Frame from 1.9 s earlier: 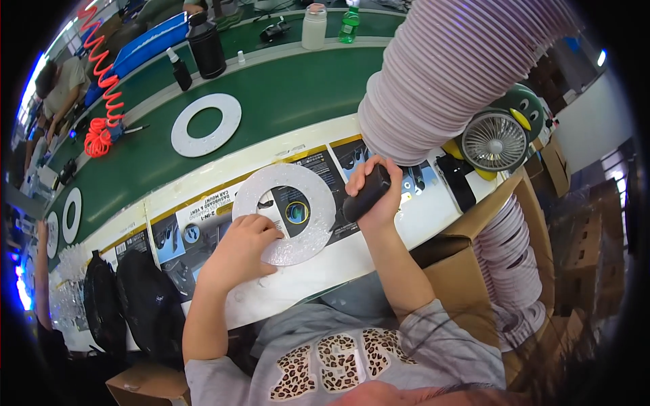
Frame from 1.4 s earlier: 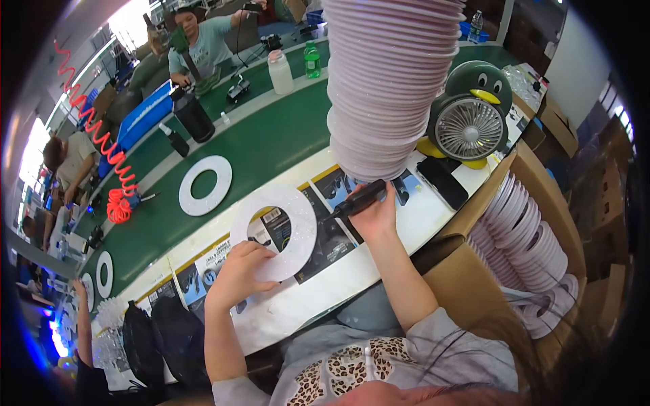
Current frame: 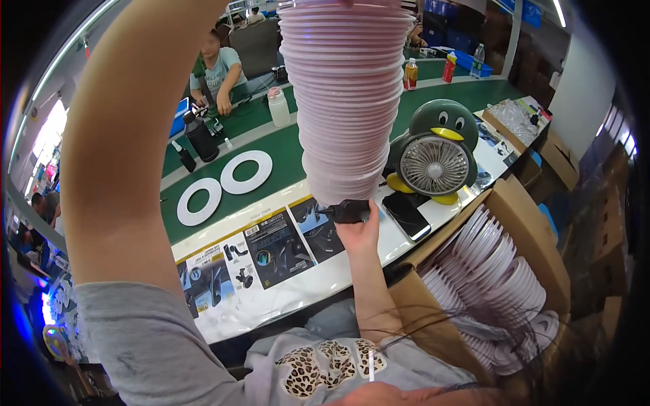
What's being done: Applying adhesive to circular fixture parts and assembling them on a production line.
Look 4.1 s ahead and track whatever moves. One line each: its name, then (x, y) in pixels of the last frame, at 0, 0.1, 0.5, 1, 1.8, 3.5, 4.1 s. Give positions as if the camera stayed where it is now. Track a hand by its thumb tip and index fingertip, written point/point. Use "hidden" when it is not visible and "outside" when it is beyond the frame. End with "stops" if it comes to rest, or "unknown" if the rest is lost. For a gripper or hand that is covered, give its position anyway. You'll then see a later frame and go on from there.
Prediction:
black glue bottle: (347, 211) (348, 212) (342, 214) (330, 228) (292, 240) (280, 230) (279, 232)
white plastic ring: hidden hidden (170, 58) (259, 260) (256, 261) hidden (255, 261)
left hand: (349, 6)/outside outside (154, 104)/(166, 63) (254, 301)/(257, 278) (229, 257)/(224, 246) unknown
right hand: (371, 199)/(357, 192) (371, 200)/(356, 192) (366, 200)/(351, 193) (352, 210)/(339, 213) (314, 204)/(293, 220) (297, 193)/(279, 212) (291, 197)/(278, 217)

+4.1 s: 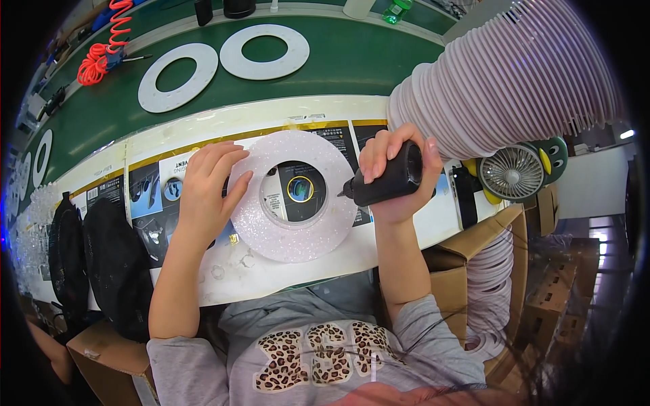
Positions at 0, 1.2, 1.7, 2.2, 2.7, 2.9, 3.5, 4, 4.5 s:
black glue bottle: (387, 179) (407, 187) (417, 203) (408, 206) (410, 211) (388, 227) (360, 230) (365, 231) (325, 233)
right hand: (436, 139)/(395, 155) (458, 157)/(420, 166) (471, 172)/(434, 180) (457, 175)/(421, 188) (464, 182)/(424, 191) (447, 192)/(401, 209) (409, 193)/(367, 216) (419, 192)/(374, 212) (377, 186)/(333, 214)

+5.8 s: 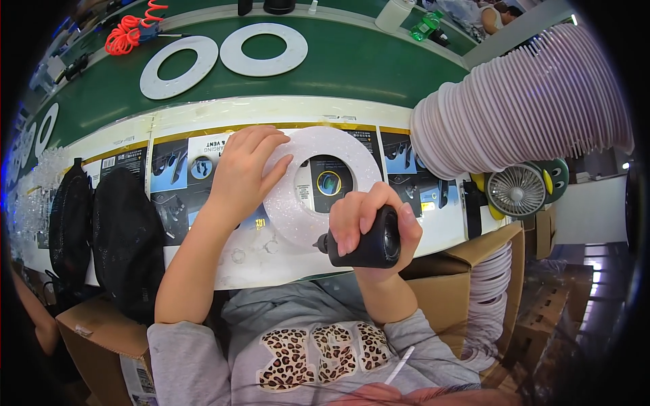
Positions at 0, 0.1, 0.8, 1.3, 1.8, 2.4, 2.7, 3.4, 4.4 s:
black glue bottle: (364, 242) (361, 243) (369, 237) (401, 196) (409, 217) (403, 239) (401, 235) (420, 202) (411, 151)
right hand: (414, 203)/(371, 228) (409, 204)/(366, 229) (419, 190)/(383, 211) (439, 187)/(422, 165) (440, 225)/(433, 193) (409, 252)/(419, 211) (406, 247)/(415, 211) (436, 200)/(431, 180) (411, 148)/(421, 132)

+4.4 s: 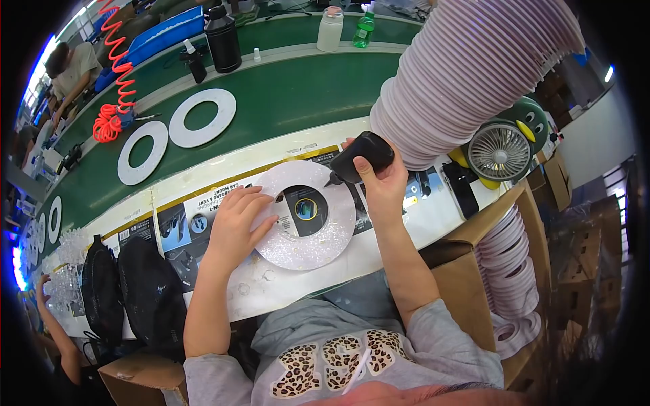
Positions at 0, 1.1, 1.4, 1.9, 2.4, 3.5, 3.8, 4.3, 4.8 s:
black glue bottle: (360, 158) (347, 146) (361, 139) (356, 140) (369, 144) (378, 158) (376, 158) (379, 148) (316, 135)
white plastic ring: (301, 213) (300, 214) (300, 214) (300, 213) (301, 214) (280, 173) (270, 99) (266, 104) (266, 104)
left hand: (273, 219)/(268, 201) (274, 218)/(268, 202) (274, 219)/(268, 203) (273, 219)/(268, 202) (279, 259)/(283, 219) (256, 229)/(263, 197) (261, 145)/(265, 116) (250, 185)/(245, 169) (244, 195)/(242, 182)
right hand: (356, 156)/(365, 138) (340, 143)/(348, 128) (355, 133)/(363, 119) (348, 135)/(358, 121) (363, 140)/(371, 126) (401, 150)/(383, 140) (399, 150)/(379, 140) (396, 139)/(385, 130) (305, 131)/(309, 117)

